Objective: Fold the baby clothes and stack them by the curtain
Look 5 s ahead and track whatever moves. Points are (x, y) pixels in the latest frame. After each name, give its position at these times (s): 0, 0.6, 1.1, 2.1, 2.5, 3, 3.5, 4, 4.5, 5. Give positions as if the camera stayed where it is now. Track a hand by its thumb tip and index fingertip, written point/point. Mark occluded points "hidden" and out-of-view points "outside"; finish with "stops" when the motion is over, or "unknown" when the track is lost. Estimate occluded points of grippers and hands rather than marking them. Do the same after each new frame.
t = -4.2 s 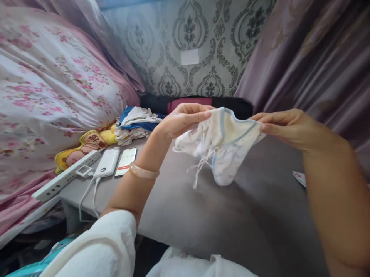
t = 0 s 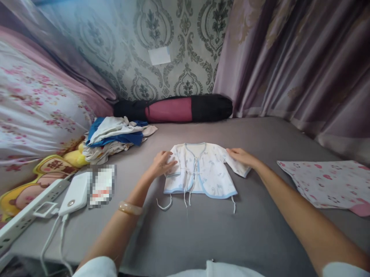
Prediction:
left hand: (175, 162)/(174, 155) (177, 176)/(175, 168) (176, 175)/(174, 168) (147, 150)/(147, 147) (147, 152)/(147, 150) (160, 178)/(156, 168) (175, 180)/(176, 179) (171, 189)/(169, 176) (164, 187)/(169, 178) (188, 188)/(191, 183)
right hand: (226, 150)/(229, 158) (245, 153)/(242, 146) (248, 151)/(242, 151) (209, 160)/(211, 152) (209, 160)/(211, 152) (237, 182)/(228, 164) (223, 175)/(224, 175) (230, 190)/(227, 176) (233, 187)/(230, 175) (216, 190)/(207, 186)

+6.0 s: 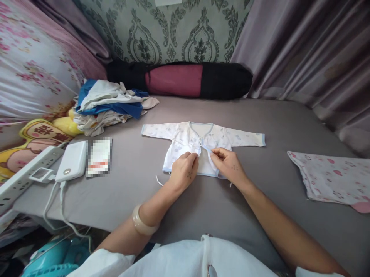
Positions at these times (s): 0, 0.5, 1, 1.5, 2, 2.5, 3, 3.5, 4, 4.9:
left hand: (197, 159)/(198, 160) (199, 163)/(202, 164) (197, 162)/(198, 155) (195, 157)/(195, 161) (188, 157)/(187, 155) (194, 160)/(188, 147) (193, 157)/(187, 149) (200, 160)/(196, 160) (199, 162)/(196, 163) (196, 164)/(205, 153)
right hand: (211, 155)/(208, 156) (203, 159)/(199, 155) (207, 164)/(208, 153) (212, 137)/(210, 142) (195, 135)/(198, 136) (200, 128)/(199, 129) (189, 126)/(185, 126) (207, 136)/(199, 139) (210, 137)/(204, 138) (202, 151)/(206, 138)

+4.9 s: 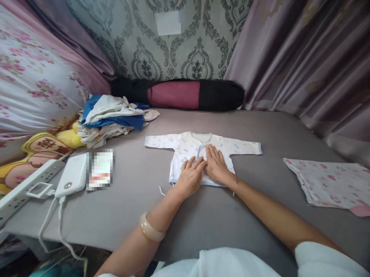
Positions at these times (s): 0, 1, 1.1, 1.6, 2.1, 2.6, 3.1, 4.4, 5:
left hand: (198, 173)/(207, 162) (205, 175)/(204, 163) (205, 175)/(204, 163) (206, 175)/(203, 162) (206, 175)/(204, 163) (203, 172)/(191, 157) (198, 166)/(189, 154) (184, 174)/(183, 161) (192, 166)/(191, 160)
right hand: (203, 161)/(206, 148) (208, 137)/(205, 138) (208, 138)/(205, 138) (206, 152)/(210, 143) (206, 137)/(211, 131) (185, 148)/(180, 143) (189, 136)/(189, 129) (207, 194)/(200, 177) (223, 171)/(213, 171)

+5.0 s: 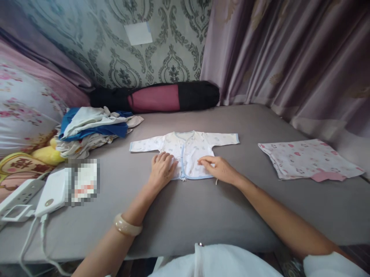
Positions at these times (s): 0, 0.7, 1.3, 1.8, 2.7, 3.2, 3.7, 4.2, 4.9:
left hand: (176, 162)/(175, 158) (199, 154)/(195, 154) (202, 146)/(200, 140) (201, 142)/(198, 143) (209, 143)/(205, 136) (210, 143)/(204, 134) (207, 144)/(203, 136) (190, 145)/(190, 139) (184, 146)/(185, 131)
right hand: (203, 162)/(196, 164) (203, 143)/(204, 137) (222, 137)/(222, 136) (231, 140)/(236, 139) (237, 132)/(236, 132) (230, 126)/(229, 125) (214, 131)/(213, 130) (204, 134)/(204, 133) (191, 142)/(187, 142)

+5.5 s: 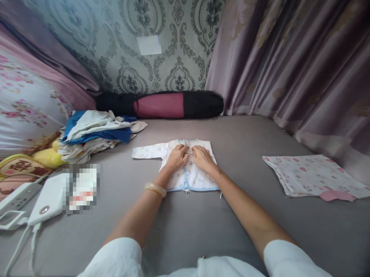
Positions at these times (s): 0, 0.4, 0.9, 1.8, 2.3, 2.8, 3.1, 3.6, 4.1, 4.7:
left hand: (186, 154)/(190, 150) (185, 152)/(188, 152) (185, 152)/(187, 152) (184, 156)/(186, 150) (184, 156)/(184, 149) (181, 156)/(179, 152) (180, 155)/(179, 152) (173, 153)/(174, 147) (164, 153)/(163, 148) (142, 151)/(138, 147)
right hand: (195, 152)/(191, 151) (188, 153)/(186, 145) (195, 151)/(199, 143) (198, 148)/(205, 141) (197, 147)/(203, 141) (189, 147)/(195, 141) (186, 147)/(189, 140) (177, 150)/(180, 142) (169, 150)/(172, 143) (167, 152)/(169, 143)

